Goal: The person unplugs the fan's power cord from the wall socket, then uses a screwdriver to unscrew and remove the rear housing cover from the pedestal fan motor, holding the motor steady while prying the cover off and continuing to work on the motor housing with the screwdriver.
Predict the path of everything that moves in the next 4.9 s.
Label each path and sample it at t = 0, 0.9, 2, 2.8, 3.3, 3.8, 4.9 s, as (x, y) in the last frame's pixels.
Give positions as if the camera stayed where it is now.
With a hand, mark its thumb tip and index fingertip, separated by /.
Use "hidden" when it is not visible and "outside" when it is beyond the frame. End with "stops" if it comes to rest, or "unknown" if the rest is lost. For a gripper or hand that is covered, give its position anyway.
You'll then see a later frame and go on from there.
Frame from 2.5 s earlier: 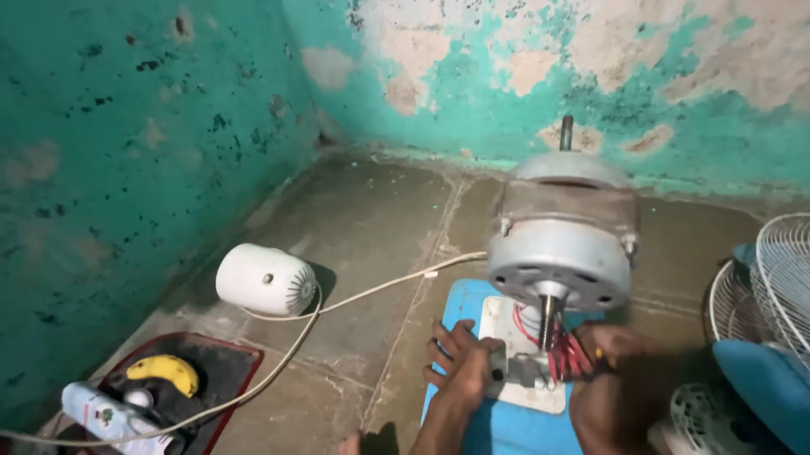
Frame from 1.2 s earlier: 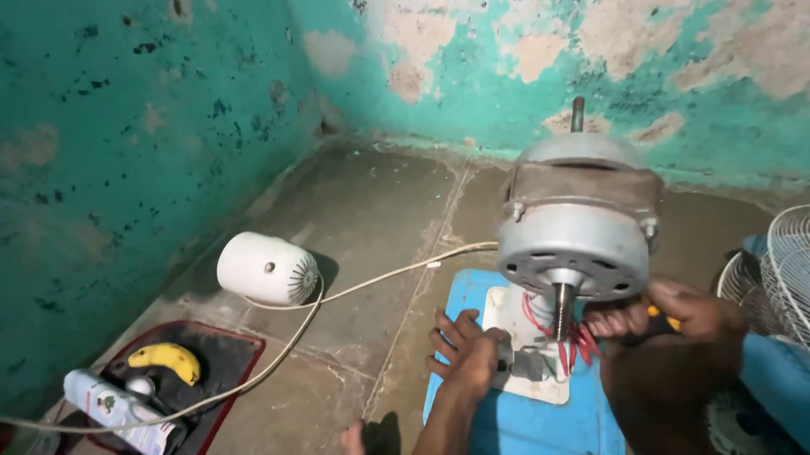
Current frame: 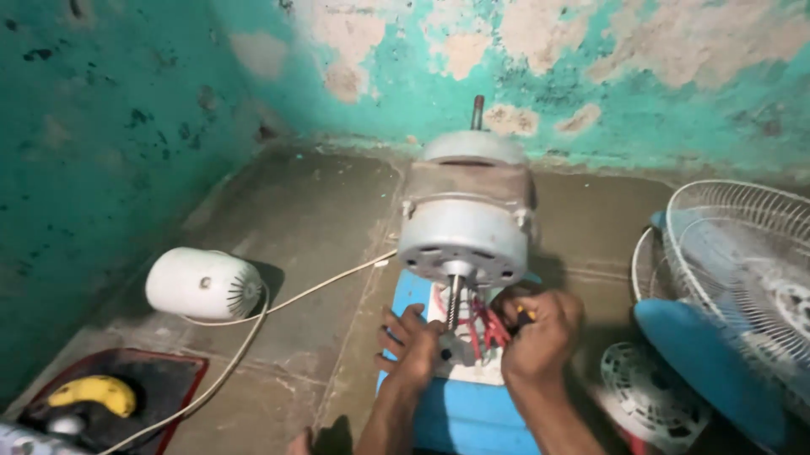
yellow and black handled screwdriver: (521, 315) (547, 312) hidden hidden hidden hidden hidden
left hand: (444, 325)/(417, 307) (469, 360)/(406, 305) (447, 363)/(402, 308) (448, 361)/(399, 310) (445, 355)/(398, 307) (454, 352)/(398, 305) (444, 350)/(396, 303)
right hand: (523, 296)/(523, 299) (530, 311)/(538, 324) (474, 349)/(505, 329) (472, 350)/(506, 330) (475, 352)/(504, 331) (468, 344)/(503, 330) (469, 352)/(504, 324)

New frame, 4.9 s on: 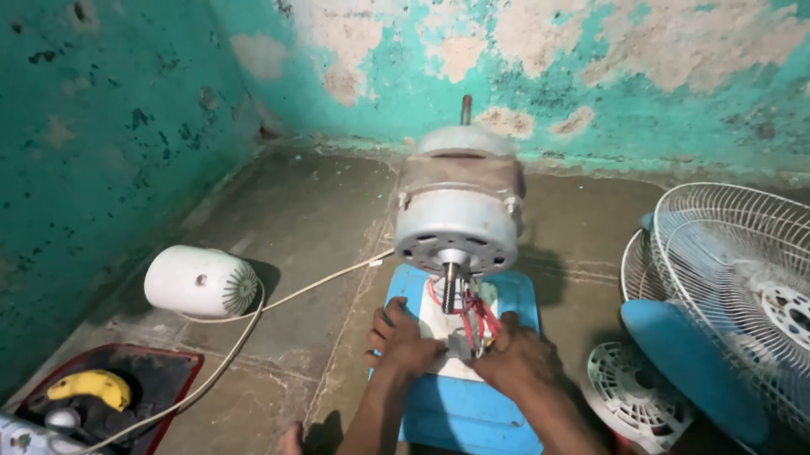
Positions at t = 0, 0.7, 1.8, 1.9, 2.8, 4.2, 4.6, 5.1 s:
left hand: (446, 348)/(398, 300) (444, 332)/(397, 300) (442, 344)/(399, 299) (443, 344)/(399, 298) (445, 334)/(388, 296) (440, 346)/(385, 297) (443, 344)/(387, 296) (447, 348)/(391, 293)
right hand: (471, 350)/(507, 323) (463, 350)/(505, 320) (461, 359)/(495, 316) (464, 366)/(495, 323) (454, 346)/(481, 289) (465, 361)/(496, 315) (476, 362)/(485, 313) (476, 349)/(484, 316)

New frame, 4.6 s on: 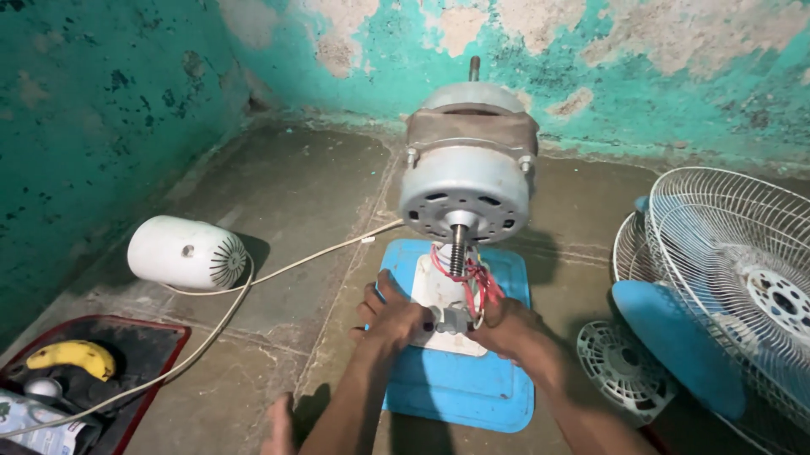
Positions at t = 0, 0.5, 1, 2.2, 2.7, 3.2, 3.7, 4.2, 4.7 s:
right hand: (465, 337)/(475, 290) (465, 324)/(474, 292) (462, 329)/(472, 279) (457, 328)/(473, 279) (460, 334)/(472, 290) (457, 327)/(467, 279) (445, 331)/(476, 271) (439, 325)/(481, 272) (458, 332)/(474, 285)

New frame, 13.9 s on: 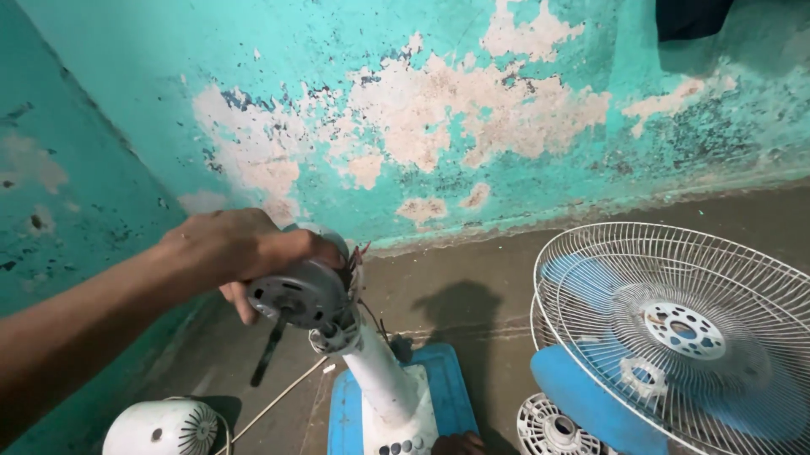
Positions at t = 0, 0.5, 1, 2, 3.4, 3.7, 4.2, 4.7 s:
pedestal fan with exposed grey motor and blue base: (308, 288) (310, 285) (330, 284) (318, 288) (322, 293) (322, 289) (328, 288) (317, 283)
left hand: (324, 258)/(297, 290) (330, 230)/(283, 293) (364, 242)/(289, 246) (340, 243)/(313, 254) (288, 178)/(322, 207) (213, 212)/(306, 217) (329, 323)/(348, 299) (385, 343)/(339, 295)

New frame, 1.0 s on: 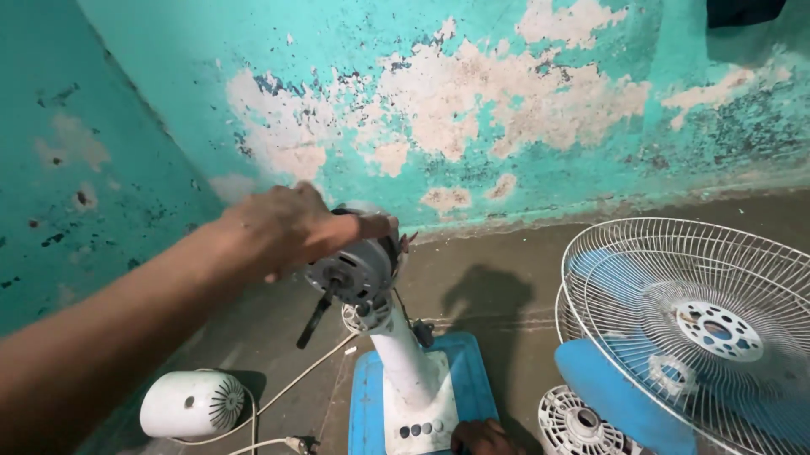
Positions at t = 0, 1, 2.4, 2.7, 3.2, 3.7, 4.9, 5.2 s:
left hand: (390, 222)/(314, 225) (366, 223)/(338, 233) (316, 156)/(346, 187) (243, 188)/(331, 196) (351, 301)/(369, 279) (406, 323)/(361, 275) (406, 327)/(348, 276) (408, 328)/(352, 279)
right hand: (456, 451)/(462, 448) outside/(460, 442) (324, 253)/(347, 215) (305, 272)/(346, 204) (295, 299)/(320, 214) (297, 302)/(322, 216) (283, 307)/(305, 234) (301, 315)/(321, 219)

